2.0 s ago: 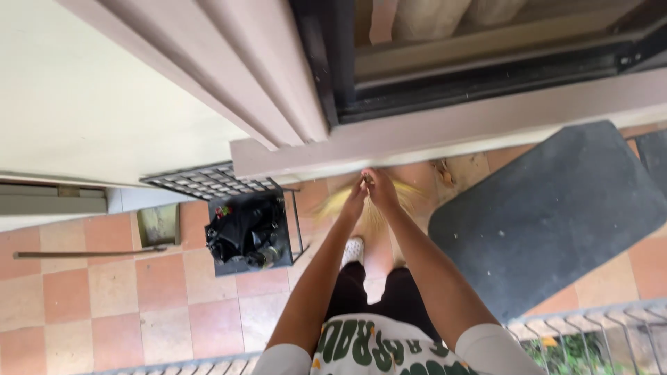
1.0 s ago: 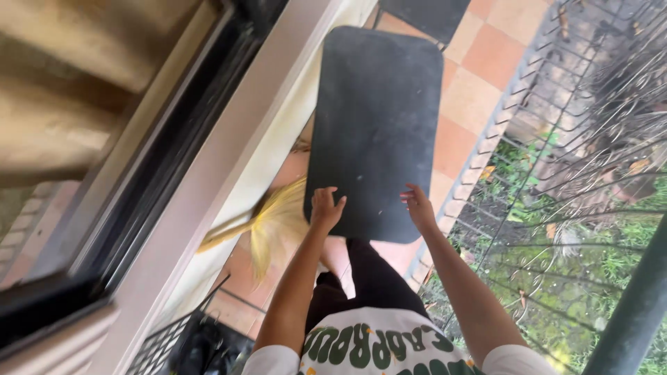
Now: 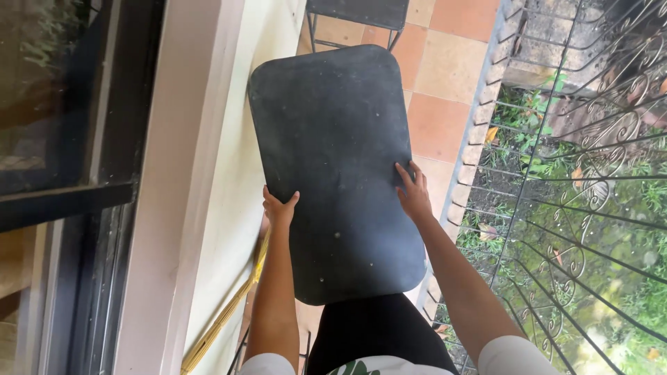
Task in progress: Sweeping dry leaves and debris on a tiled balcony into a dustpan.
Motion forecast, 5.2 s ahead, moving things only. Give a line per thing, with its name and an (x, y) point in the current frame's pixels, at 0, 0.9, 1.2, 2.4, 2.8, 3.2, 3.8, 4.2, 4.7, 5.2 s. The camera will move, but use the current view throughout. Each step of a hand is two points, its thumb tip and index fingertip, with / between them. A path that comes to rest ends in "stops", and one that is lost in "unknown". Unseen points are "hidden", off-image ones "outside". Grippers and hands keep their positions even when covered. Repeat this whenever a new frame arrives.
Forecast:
yellow grass broom: (250, 283) (250, 283) (250, 283) (250, 283) (250, 283) (250, 283) (250, 283) (245, 287) (258, 291) (275, 279)
black rectangular table: (339, 175) (426, 177) (465, 181) (446, 168) (456, 169) (460, 173) (443, 170) stops
left hand: (296, 192)/(264, 188) (359, 191)/(338, 172) (391, 188)/(374, 169) (383, 206)/(363, 178) (377, 247)/(363, 217) (376, 252)/(365, 225) (250, 343)/(230, 339) (209, 364)/(201, 366) (250, 370)/(244, 363) (283, 342)/(289, 344)
right hand: (397, 190)/(397, 164) (478, 220)/(496, 212) (504, 230)/(524, 224) (492, 203)/(512, 196) (492, 203)/(514, 200) (485, 214)/(514, 207) (272, 340)/(255, 332) outside (252, 331)/(255, 325) (299, 333)/(312, 323)

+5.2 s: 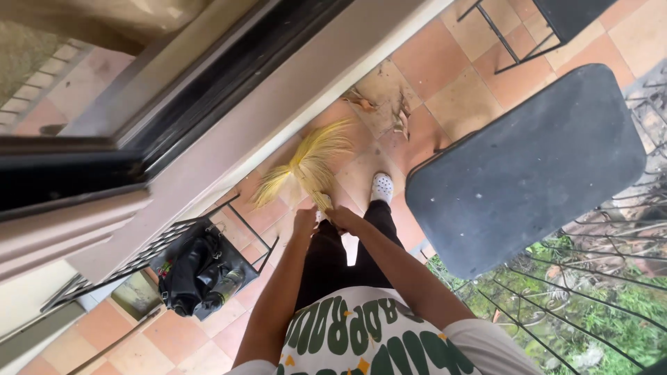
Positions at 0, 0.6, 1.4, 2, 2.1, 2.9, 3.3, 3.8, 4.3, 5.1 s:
yellow grass broom: (302, 169) (387, 128) (421, 101) (445, 82) (436, 69) (367, 161) (344, 145) (351, 182) (357, 159) (329, 177)
left hand: (316, 205)/(313, 213) (459, 179)/(441, 189) (438, 152)/(432, 151) (429, 144)/(422, 148) (430, 145)/(425, 148) (340, 232)/(337, 232) (325, 260)/(322, 262) (328, 253)/(326, 254) (361, 250)/(358, 251) (361, 276)/(357, 278)
right hand: (326, 210)/(334, 213) (474, 185)/(465, 184) (433, 127)/(433, 131) (508, 134)/(500, 133) (476, 120)/(472, 120) (415, 213)/(416, 210) (358, 200)/(363, 200) (411, 253)/(411, 247) (388, 209)/(390, 211) (382, 252)/(383, 246)

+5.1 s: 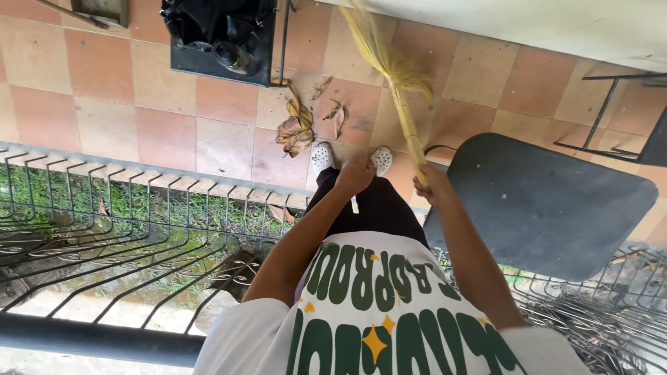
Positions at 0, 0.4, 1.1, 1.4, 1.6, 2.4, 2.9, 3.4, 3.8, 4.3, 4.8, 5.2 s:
yellow grass broom: (393, 81) (332, 128) (387, 91) (389, 59) (386, 48) (397, 22) stops
black rectangular table: (542, 206) (542, 206) (542, 206) (542, 206) (542, 206) (542, 206) (542, 206) (536, 216) (542, 221) (528, 212) (536, 156) (553, 128)
left hand: (375, 167)/(368, 167) (325, 166)/(321, 165) (395, 105)/(407, 89) (418, 48)/(412, 19) (418, 47)/(403, 30) (444, 104)/(442, 85) (505, 177)/(519, 161) (533, 166)/(550, 149) (544, 169)/(550, 147) (529, 153)/(531, 137) (543, 95)/(542, 78) (566, 56)/(565, 39)
right hand: (418, 164)/(417, 162) (354, 164)/(355, 169) (396, 109)/(413, 84) (422, 28)/(429, 7) (413, 3)/outside (472, 144)/(470, 137) (498, 256)/(502, 253) (484, 248)/(486, 254) (510, 244)/(528, 251) (507, 250)/(496, 254) (526, 208)/(518, 214) (552, 180)/(543, 188)

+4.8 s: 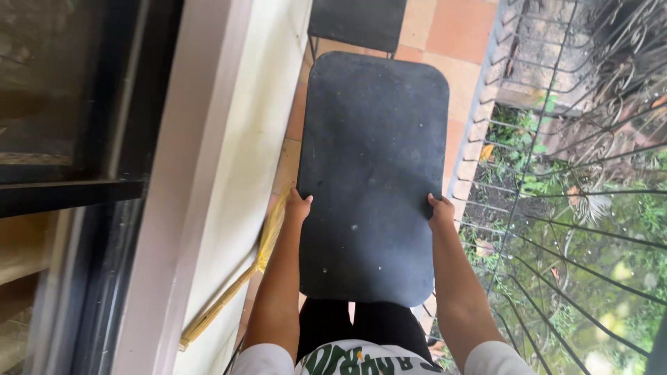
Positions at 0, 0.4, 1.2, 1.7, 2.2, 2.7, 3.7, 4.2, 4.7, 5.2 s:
black rectangular table: (372, 177) (341, 170) (326, 140) (322, 140) (328, 141) (325, 148) (316, 140) (296, 143) (293, 145) (299, 148)
left hand: (310, 196)/(296, 192) (277, 184)/(265, 182) (270, 179)/(243, 162) (285, 252)/(265, 264) (289, 242)/(275, 255) (275, 235)/(251, 241) (274, 237)/(255, 246) (334, 211)/(317, 203) (362, 205)/(340, 202) (379, 132)/(361, 161)
right hand: (427, 190)/(436, 190) (395, 178)/(406, 178) (383, 193)/(395, 198) (372, 214)/(383, 213) (364, 230)/(384, 220) (344, 245)/(366, 232) (351, 224)/(366, 202) (369, 147)/(355, 131) (368, 84)/(354, 70) (350, 36)/(347, 22)

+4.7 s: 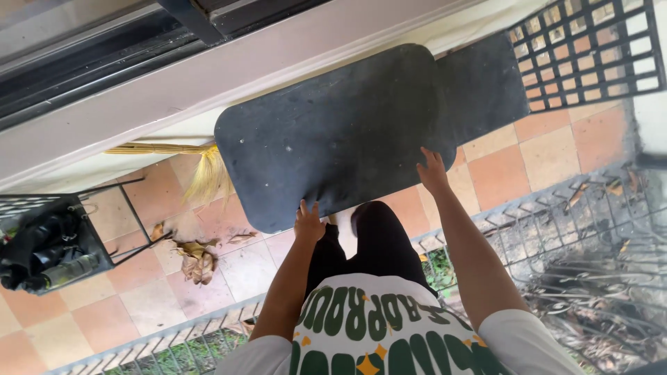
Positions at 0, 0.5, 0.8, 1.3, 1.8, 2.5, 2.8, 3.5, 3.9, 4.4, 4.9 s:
yellow grass broom: (206, 151) (206, 151) (206, 151) (206, 151) (206, 151) (206, 151) (206, 151) (199, 147) (218, 156) (218, 176) (212, 152)
black rectangular table: (333, 138) (332, 141) (333, 135) (327, 132) (317, 135) stops
left hand: (325, 223)/(315, 204) (386, 192)/(355, 193) (391, 180)/(360, 189) (391, 178)/(362, 184) (364, 207)/(346, 205) (220, 261)/(213, 262) (168, 237)/(153, 237) (133, 175)/(119, 166) (184, 232)/(177, 228) (198, 285)/(199, 284) (223, 271)/(225, 274)
right hand: (417, 166)/(421, 148) (444, 124)/(453, 113) (433, 110)/(445, 106) (429, 111)/(441, 98) (385, 165)/(374, 153) (199, 229)/(187, 231) (148, 191)/(128, 183) (141, 160)/(123, 142) (188, 191)/(189, 179) (218, 253)/(224, 254) (219, 231)/(229, 227)

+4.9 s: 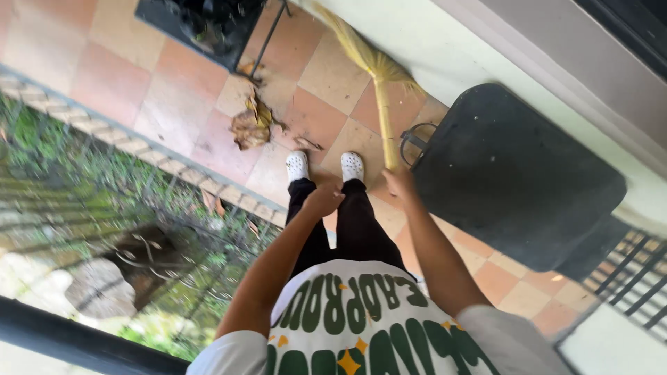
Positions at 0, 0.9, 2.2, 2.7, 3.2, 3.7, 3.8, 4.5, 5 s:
yellow grass broom: (379, 78) (347, 91) (225, 189) (233, 134) (200, 138) (193, 111) (181, 102) (207, 64) (154, 74)
left hand: (338, 195)/(334, 198) (320, 207)/(318, 210) (242, 196)/(251, 197) (230, 127)/(242, 131) (191, 119)/(213, 130) (197, 123)/(216, 129) (195, 121)/(214, 126) (176, 106)/(194, 112) (150, 111)/(159, 114)
right hand: (384, 171)/(389, 175) (351, 162)/(355, 158) (261, 199)/(265, 197) (229, 132)/(235, 129) (208, 139)/(210, 132) (193, 114)/(200, 109) (186, 106)/(192, 100) (172, 128)/(181, 131) (111, 127)/(125, 122)

